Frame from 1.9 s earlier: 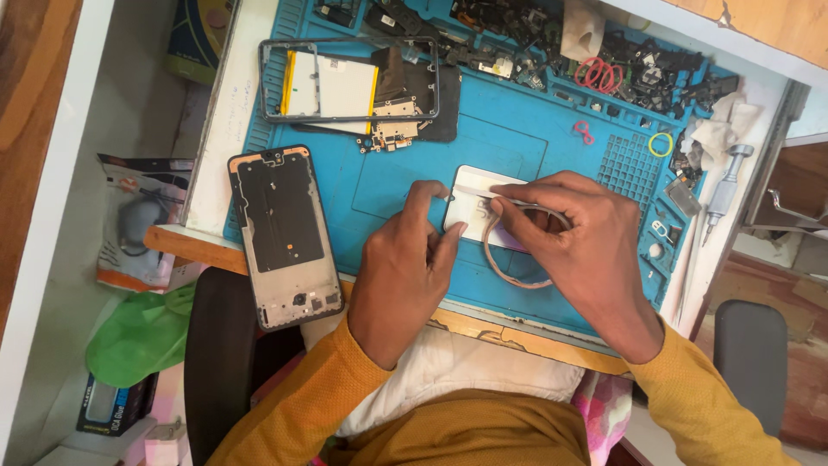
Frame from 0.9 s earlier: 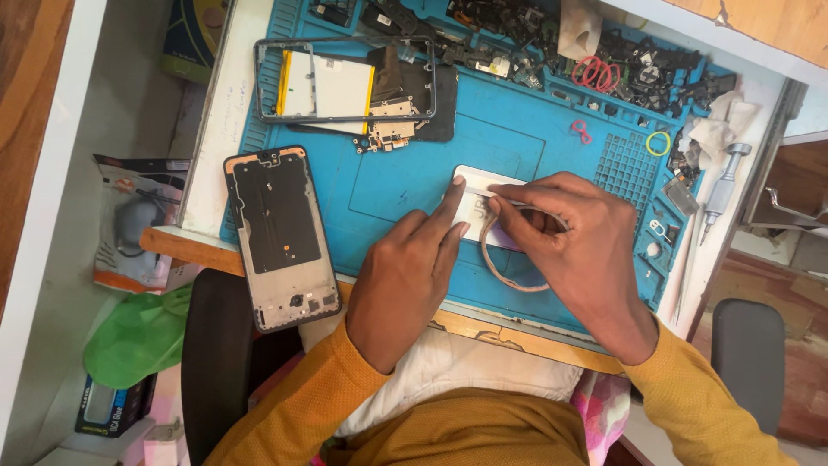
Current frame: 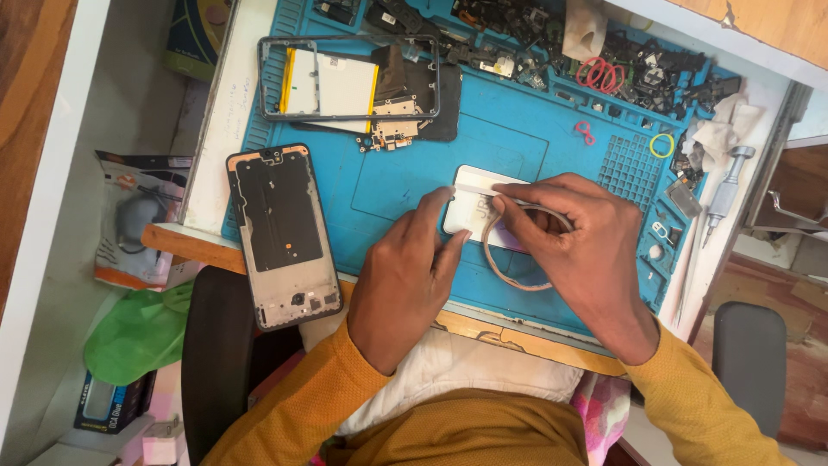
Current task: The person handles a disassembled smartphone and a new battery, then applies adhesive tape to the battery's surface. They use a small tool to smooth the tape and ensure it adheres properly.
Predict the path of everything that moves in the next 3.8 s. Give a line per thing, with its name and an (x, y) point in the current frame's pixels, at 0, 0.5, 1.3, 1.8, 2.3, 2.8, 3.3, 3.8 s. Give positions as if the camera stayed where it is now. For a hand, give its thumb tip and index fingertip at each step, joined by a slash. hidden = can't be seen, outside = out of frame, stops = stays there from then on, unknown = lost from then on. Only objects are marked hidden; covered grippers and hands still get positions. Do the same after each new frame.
thin roll of adhesive tape: (527, 247) (531, 249) (574, 250) (575, 253) (573, 255) (573, 256) (577, 257) (580, 256)
left hand: (464, 236)/(448, 185) (471, 240)/(459, 188) (472, 238)/(460, 185) (472, 239)/(459, 186) (486, 255)/(489, 201) (488, 258)/(493, 193) (477, 242)/(462, 185) (502, 264)/(508, 194)
right hand: (501, 201)/(505, 183) (503, 211)/(508, 185) (534, 228)/(517, 204) (532, 229)/(517, 206) (538, 232)/(518, 211) (535, 232)/(516, 210) (541, 235)/(522, 211) (536, 238)/(525, 216)

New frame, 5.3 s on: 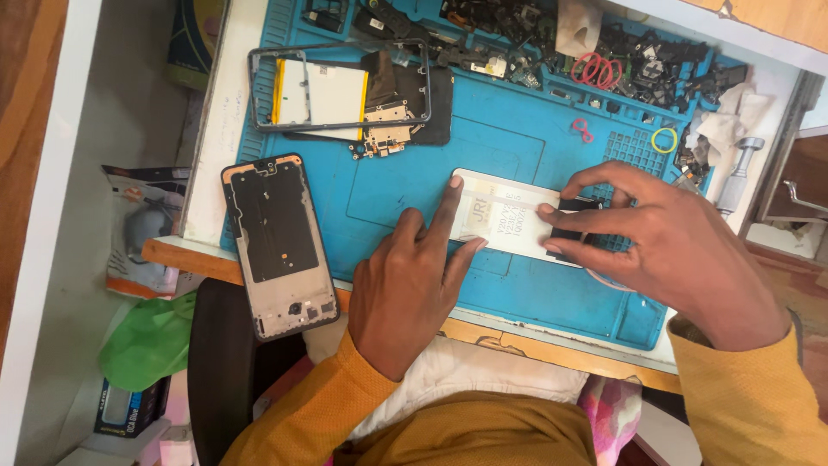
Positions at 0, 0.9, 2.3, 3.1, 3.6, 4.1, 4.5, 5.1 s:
thin roll of adhesive tape: (618, 256) (627, 254) (612, 256) (621, 250) (617, 235) (608, 271) (581, 291) (547, 293)
left hand: (481, 251)/(453, 178) (479, 244)/(464, 179) (546, 210)/(522, 231) (543, 209)/(522, 226) (546, 206)/(523, 226) (531, 275)/(522, 255) (513, 299)/(502, 291) (484, 266)/(470, 262)
right hand: (552, 255)/(545, 221) (566, 256)/(552, 219) (571, 231)/(572, 215) (573, 238)/(567, 223) (574, 253)/(568, 236) (560, 288)/(545, 263) (540, 312)/(520, 284) (510, 277)/(495, 243)

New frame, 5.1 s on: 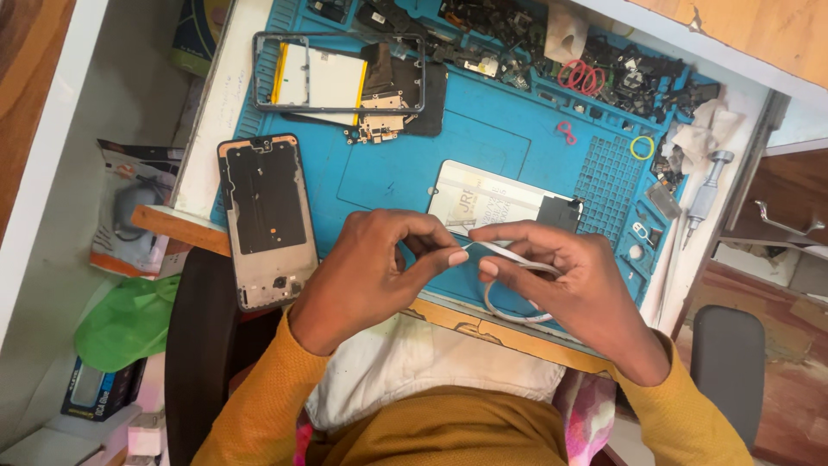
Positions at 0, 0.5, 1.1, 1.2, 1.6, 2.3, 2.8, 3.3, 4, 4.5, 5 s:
thin roll of adhesive tape: (524, 287) (528, 281) (513, 272) (513, 271) (510, 259) (516, 262) (514, 266) (514, 265) stops
left hand: (464, 255)/(451, 253) (457, 255)/(446, 252) (440, 223)/(422, 197) (436, 221)/(416, 188) (448, 237)/(423, 202) (454, 236)/(429, 213) (437, 212)/(416, 212) (436, 215)/(415, 210) (439, 222)/(421, 212) (448, 236)/(437, 213) (434, 238)/(437, 197)
right hand: (489, 270)/(477, 238) (494, 269)/(492, 236) (484, 233)/(486, 215) (484, 231)/(488, 215) (495, 222)/(497, 199) (498, 223)/(496, 199) (487, 232)/(484, 205) (485, 223)/(485, 200) (486, 225)/(486, 198) stops

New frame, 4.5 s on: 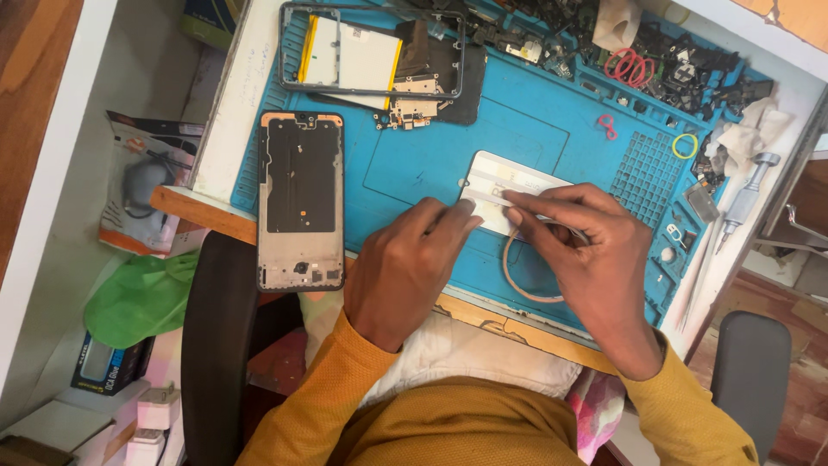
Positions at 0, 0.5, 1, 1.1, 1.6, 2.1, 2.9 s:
thin roll of adhesive tape: (545, 261) (550, 261) (569, 264) (569, 264) (570, 265) (573, 268) (600, 270)
left hand: (476, 229)/(466, 204) (460, 230)/(466, 187) (452, 234)/(462, 188) (452, 234)/(461, 189) (466, 228)/(470, 190) (488, 234)/(491, 194) (487, 250)/(493, 209)
right hand: (517, 218)/(517, 190) (520, 218)/(523, 189) (550, 244)/(515, 214) (550, 244)/(515, 216) (554, 247)/(513, 220) (539, 252)/(516, 219) (563, 255)/(542, 223)

